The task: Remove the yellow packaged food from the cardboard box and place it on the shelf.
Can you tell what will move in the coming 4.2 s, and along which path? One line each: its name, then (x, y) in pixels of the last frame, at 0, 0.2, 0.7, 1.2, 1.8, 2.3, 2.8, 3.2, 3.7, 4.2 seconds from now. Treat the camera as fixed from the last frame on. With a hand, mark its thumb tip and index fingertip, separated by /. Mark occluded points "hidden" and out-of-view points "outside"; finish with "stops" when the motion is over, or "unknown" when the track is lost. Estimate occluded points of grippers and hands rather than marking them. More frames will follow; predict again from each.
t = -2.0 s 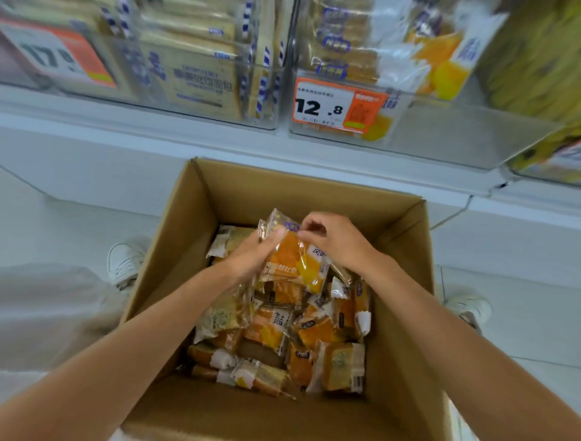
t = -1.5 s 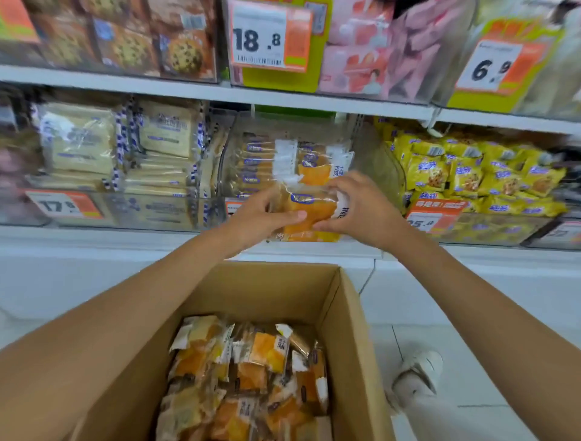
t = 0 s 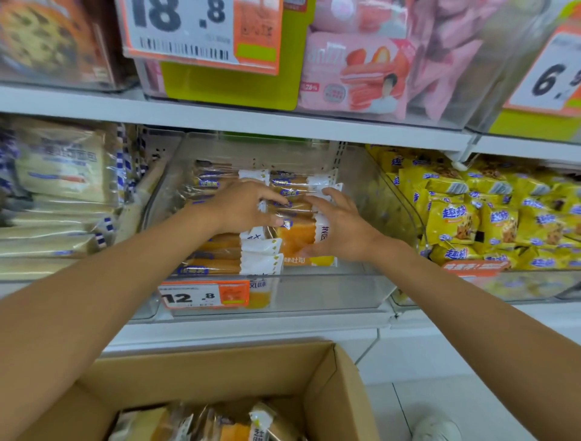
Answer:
orange-yellow toast packet: (303, 238) (305, 244) (316, 248) (316, 248) (316, 248) (316, 248) (316, 248) (316, 248) (316, 248) hidden
orange-yellow toast packet: (275, 423) (275, 423) (275, 423) (269, 424) outside outside outside outside (199, 422) hidden
orange-yellow toast packet: (236, 432) (236, 432) (236, 432) (236, 432) (236, 432) (236, 432) (236, 432) outside outside (331, 224)
left hand: (286, 221)/(290, 201) (284, 203)/(283, 197) (198, 387)/(198, 394) outside outside outside/(139, 424) outside outside outside/(225, 413) (342, 245)/(331, 205)
right hand: (300, 255)/(305, 196) (300, 231)/(308, 190) (249, 419)/(244, 405) (266, 437)/(273, 413) (221, 408)/(214, 408) (202, 426)/(199, 423) outside/(244, 407) outside outside/(219, 372) (347, 243)/(346, 194)

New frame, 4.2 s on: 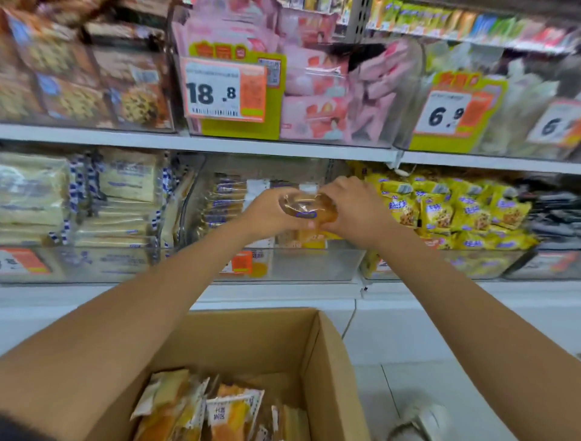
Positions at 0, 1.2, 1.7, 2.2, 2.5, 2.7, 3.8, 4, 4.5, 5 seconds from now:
orange-yellow toast packet: (309, 215) (312, 246) (312, 246) (312, 246) (312, 246) (312, 246) hidden hidden hidden hidden
orange-yellow toast packet: (290, 423) (290, 423) (279, 423) (208, 403) (171, 393) (172, 400) (237, 280) (283, 204) hidden hidden
orange-yellow toast packet: (229, 419) (229, 419) (229, 419) (229, 419) (223, 422) (224, 422) (262, 292) (308, 215) (316, 237) (309, 249)
left hand: (313, 226)/(307, 201) (244, 313)/(245, 319) (182, 433)/(184, 432) (200, 404)/(200, 395) (169, 396)/(164, 387) (169, 403)/(164, 394) (261, 287)/(257, 269) (312, 218)/(302, 200) (279, 220)/(289, 216) (287, 220)/(292, 218)
right hand: (320, 227)/(319, 194) (268, 327)/(263, 318) (266, 440)/(274, 394) (242, 376)/(239, 370) (242, 414)/(239, 399) (224, 423)/(227, 386) (262, 305)/(255, 239) (311, 231)/(302, 185) (326, 243)/(322, 225) (294, 244)/(296, 229)

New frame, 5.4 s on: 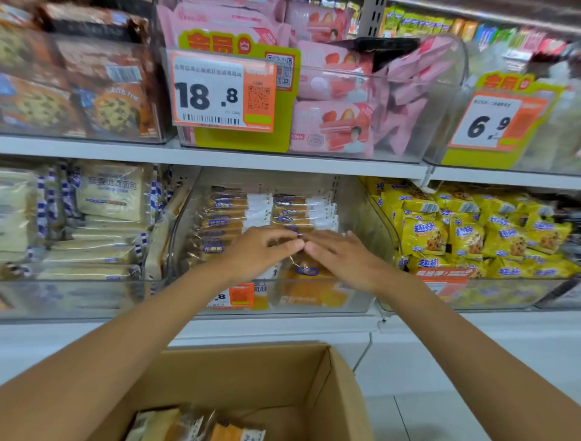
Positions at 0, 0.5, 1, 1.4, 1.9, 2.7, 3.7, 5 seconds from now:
orange-yellow toast packet: (236, 434) (236, 434) (236, 434) (236, 434) (236, 434) outside outside (205, 428)
left hand: (306, 240)/(306, 237) (293, 265)/(301, 241) (286, 260)/(297, 243) (281, 268)/(286, 237) (228, 278)/(227, 297) outside outside (206, 428)/outside
right hand: (307, 246)/(303, 230) (307, 260)/(312, 238) (295, 258)/(300, 235) (284, 259)/(290, 234) (273, 305)/(275, 300) outside outside outside/(264, 411)

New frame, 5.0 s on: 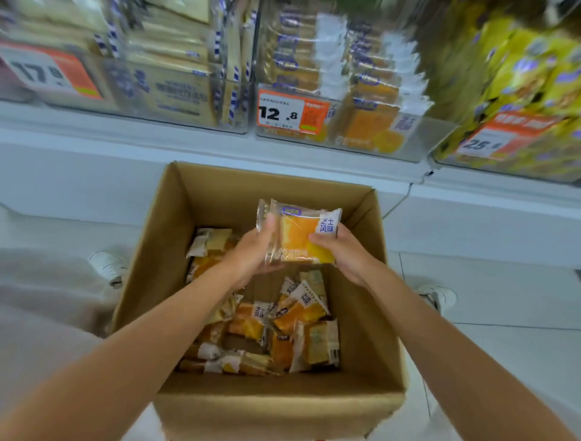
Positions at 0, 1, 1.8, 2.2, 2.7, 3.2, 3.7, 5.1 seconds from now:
orange-yellow toast packet: (306, 235) (468, 61) (446, 45) (425, 23) (410, 34) (415, 43) (420, 52) (420, 52)
orange-yellow toast packet: (298, 310) hidden hidden hidden hidden hidden hidden (274, 272)
left hand: (281, 218)/(290, 237) (397, 80)/(398, 38) (391, 93)/(388, 47) (389, 94)/(386, 46) (388, 94)/(385, 47) (387, 95)/(379, 50) (365, 76)/(355, 50) (260, 262)/(236, 249)
right hand: (303, 239)/(314, 227) (450, 64)/(495, 28) (444, 53)/(465, 35) (405, 16)/(426, 16) (391, 29)/(411, 18) (385, 45)/(403, 30) (369, 71)/(382, 50) (280, 252)/(280, 256)

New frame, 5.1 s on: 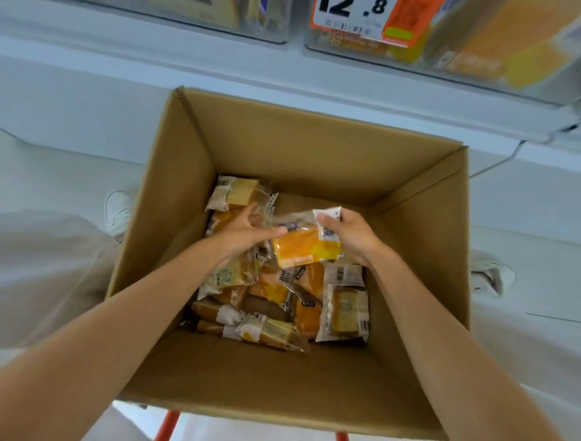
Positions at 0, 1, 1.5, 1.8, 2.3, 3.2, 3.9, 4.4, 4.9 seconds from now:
orange-yellow toast packet: (306, 240) (263, 195) (315, 218) (383, 177) hidden hidden hidden hidden hidden
orange-yellow toast packet: (343, 271) (333, 202) (367, 186) (485, 149) outside outside outside outside outside
left hand: (290, 232)/(262, 208) (259, 189)/(258, 190) (362, 174)/(346, 171) (501, 117)/(450, 86) outside outside outside outside outside
right hand: (315, 218)/(315, 222) (351, 199)/(332, 191) (407, 120)/(392, 148) (426, 170)/(446, 63) outside outside outside outside outside

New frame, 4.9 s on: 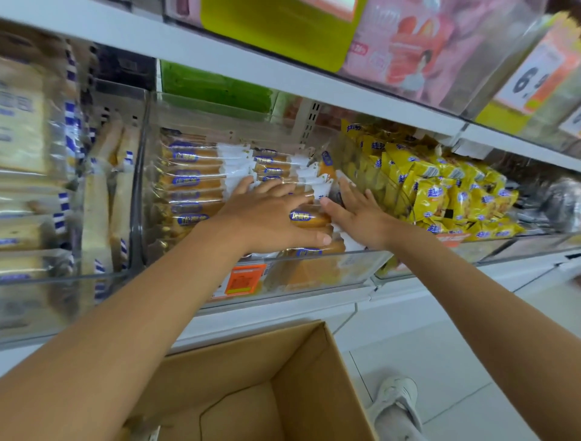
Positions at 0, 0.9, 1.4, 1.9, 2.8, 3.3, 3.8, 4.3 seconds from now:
orange-yellow toast packet: (362, 224) (375, 247) stops
orange-yellow toast packet: outside outside outside outside outside outside outside (174, 437)
left hand: (330, 240)/(312, 195) (224, 319)/(204, 326) outside outside outside outside outside (235, 411)/(219, 385)
right hand: (321, 203)/(337, 177) (273, 310)/(269, 311) outside outside outside outside (249, 433)/(244, 422) (279, 401)/(252, 381)

